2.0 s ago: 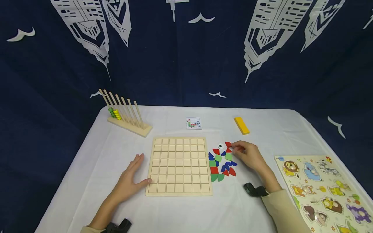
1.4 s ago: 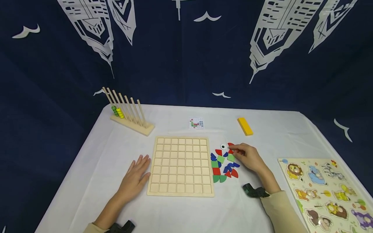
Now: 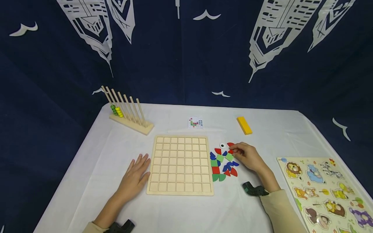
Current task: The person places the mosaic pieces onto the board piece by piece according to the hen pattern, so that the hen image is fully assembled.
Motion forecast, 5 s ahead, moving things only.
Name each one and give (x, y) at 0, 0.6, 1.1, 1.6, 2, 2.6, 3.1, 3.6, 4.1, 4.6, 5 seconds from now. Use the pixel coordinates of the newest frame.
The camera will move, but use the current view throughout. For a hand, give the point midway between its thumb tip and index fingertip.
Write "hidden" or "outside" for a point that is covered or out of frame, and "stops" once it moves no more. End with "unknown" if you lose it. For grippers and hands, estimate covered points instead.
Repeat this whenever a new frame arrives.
red triangle piece: (230, 151) (227, 147) (175, 145) (157, 151) stops
white eye piece: (222, 146) (222, 146) (222, 146) (222, 146) (222, 146) (222, 146) (221, 145) (221, 145) (198, 143) (166, 150) (165, 151)
right hand: (235, 151) (229, 149) (181, 147) (162, 153) (161, 154) (188, 150) (225, 145) (225, 146) (203, 145) (171, 152) (170, 153)

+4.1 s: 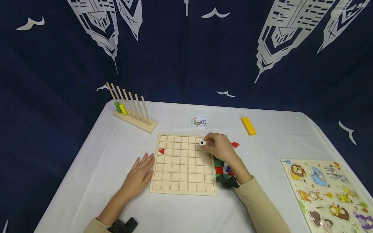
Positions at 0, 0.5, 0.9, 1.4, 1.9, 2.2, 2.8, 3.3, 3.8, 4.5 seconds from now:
white eye piece: (202, 142) (170, 149) (169, 150) stops
red quarter-circle piece: (235, 144) (235, 144) (235, 144) (235, 144) (235, 144) (235, 144) (235, 144) (237, 143) (198, 137) (169, 144)
right hand: (207, 145) (175, 151) (174, 152) (174, 152) (210, 147) (238, 144) (241, 146) (241, 144) (203, 137) (174, 144)

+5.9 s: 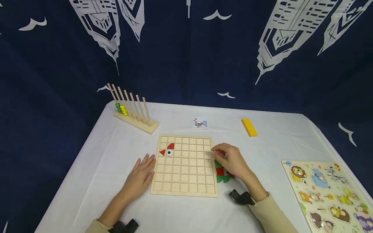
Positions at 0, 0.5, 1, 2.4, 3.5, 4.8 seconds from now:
light green square piece: (233, 159) (233, 159) (234, 159) (177, 156) (169, 160) (169, 160)
right hand: (217, 153) (245, 157) (239, 159) (184, 159) (177, 161) (231, 161)

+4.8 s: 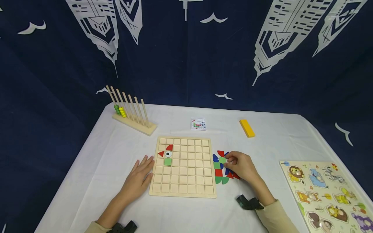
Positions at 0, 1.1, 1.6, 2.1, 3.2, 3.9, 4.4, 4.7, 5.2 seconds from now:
light green square piece: (223, 161) (178, 167) (168, 169) stops
green quarter-circle piece: (225, 181) (225, 181) (225, 181) (225, 181) (225, 180) (225, 181) (226, 182) (197, 177) (167, 177)
right hand: (229, 162) (186, 168) (175, 171) (173, 171) (228, 182) (229, 183) (229, 183) (203, 179) (173, 179)

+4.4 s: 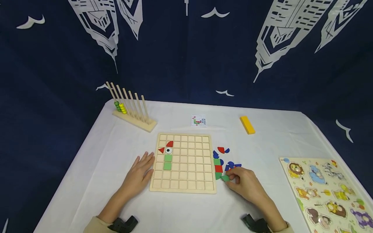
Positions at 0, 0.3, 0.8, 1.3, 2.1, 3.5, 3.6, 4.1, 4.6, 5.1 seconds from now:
green quarter-circle piece: (226, 178) (198, 174) (168, 173) stops
right hand: (229, 180) (203, 176) (173, 175) (171, 175) (218, 160) (224, 163) stops

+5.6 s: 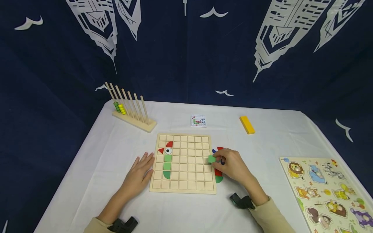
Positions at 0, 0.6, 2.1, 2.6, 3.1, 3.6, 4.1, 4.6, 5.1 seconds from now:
green square piece: (212, 159) (176, 174) stops
green quarter-circle piece: (219, 179) (219, 179) (219, 179) (219, 179) (220, 178) (189, 174) (183, 174) stops
right hand: (216, 162) (182, 175) (225, 182) (221, 181) (222, 179) (192, 176) (186, 176) (186, 176) (212, 166)

